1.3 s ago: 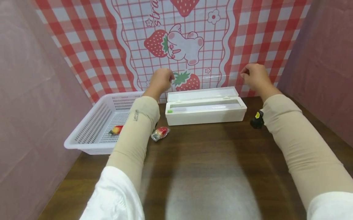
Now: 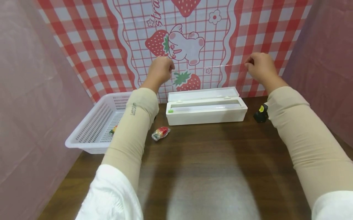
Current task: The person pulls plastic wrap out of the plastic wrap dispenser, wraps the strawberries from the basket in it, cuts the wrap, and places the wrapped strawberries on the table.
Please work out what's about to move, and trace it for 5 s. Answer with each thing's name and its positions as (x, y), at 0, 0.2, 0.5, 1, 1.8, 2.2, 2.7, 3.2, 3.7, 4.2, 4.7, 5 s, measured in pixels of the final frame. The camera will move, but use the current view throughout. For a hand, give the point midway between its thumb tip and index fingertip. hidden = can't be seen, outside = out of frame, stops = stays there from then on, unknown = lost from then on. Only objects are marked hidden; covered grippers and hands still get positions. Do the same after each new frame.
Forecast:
clear plastic wrap sheet: (208, 85) (208, 84) (208, 83) (209, 80) (210, 77) (210, 75) (210, 72) (211, 70) (213, 72) (217, 86) (221, 108) (220, 130)
left hand: (174, 70) (174, 68) (173, 66) (172, 62) (173, 52) (172, 49) (172, 44) (172, 39) (172, 45) (177, 74) (185, 119) (186, 145)
right hand: (249, 63) (250, 62) (251, 59) (253, 54) (258, 46) (260, 42) (262, 37) (264, 33) (268, 36) (282, 55) (291, 98) (282, 132)

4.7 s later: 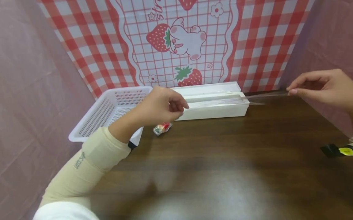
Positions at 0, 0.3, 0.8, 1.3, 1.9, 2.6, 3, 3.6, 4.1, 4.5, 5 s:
clear plastic wrap sheet: (223, 101) (221, 124) (216, 133) (214, 137) (215, 137) (213, 138) stops
left hand: (188, 112) (189, 138) (186, 162) (186, 168) (186, 173) (176, 138) (146, 109) (128, 107) (125, 115) (128, 118) (127, 123)
right hand: (293, 91) (284, 125) (268, 154) (264, 163) (261, 162) (256, 159) (254, 157) (252, 155) (250, 151) (245, 148) (242, 142)

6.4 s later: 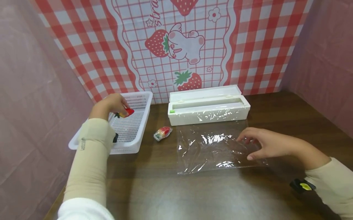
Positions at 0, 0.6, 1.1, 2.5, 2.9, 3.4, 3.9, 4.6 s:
red and yellow strawberry: (126, 112) (138, 113) (150, 116) (204, 138) (216, 147) (220, 151) stops
left hand: (133, 112) (144, 114) (156, 118) (209, 139) (220, 147) (224, 152) (223, 152) (208, 156)
right hand: (244, 150) (242, 151) (241, 152) (244, 153) (244, 153) (243, 154) (244, 155) (254, 163)

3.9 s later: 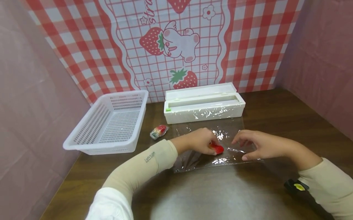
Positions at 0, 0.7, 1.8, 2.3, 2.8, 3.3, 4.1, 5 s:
clear plastic wrap sheet: (210, 141) (210, 141) (211, 137) (211, 134) stops
left hand: (219, 149) (204, 154) (181, 161) (181, 145) (181, 147) (183, 150) (179, 152) (212, 148)
right hand: (239, 151) (249, 159) (259, 152) (254, 143) (253, 144) (252, 148) (258, 146) (221, 148)

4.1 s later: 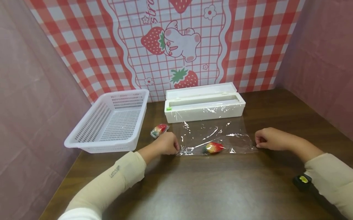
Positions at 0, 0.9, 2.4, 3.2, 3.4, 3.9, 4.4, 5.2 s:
clear plastic wrap sheet: (212, 134) (211, 132) (210, 129) (208, 125) (208, 124) (208, 122) (208, 121) (206, 122)
red and yellow strawberry: (214, 148) (214, 147) (211, 137) (208, 131) (210, 129) (209, 124) stops
left hand: (180, 150) (212, 147) (210, 132) (207, 130) (208, 128) (208, 124) (208, 122) (192, 108)
right hand: (258, 145) (221, 147) (217, 136) (216, 129) (215, 126) (220, 121) (216, 123) (214, 119)

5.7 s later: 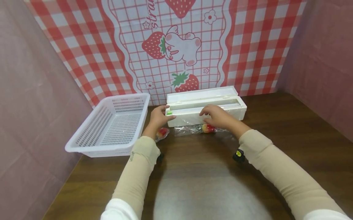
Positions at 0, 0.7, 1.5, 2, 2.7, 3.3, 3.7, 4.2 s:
right hand: (205, 117) (178, 111) (173, 114) (174, 113) (179, 113) (183, 112) stops

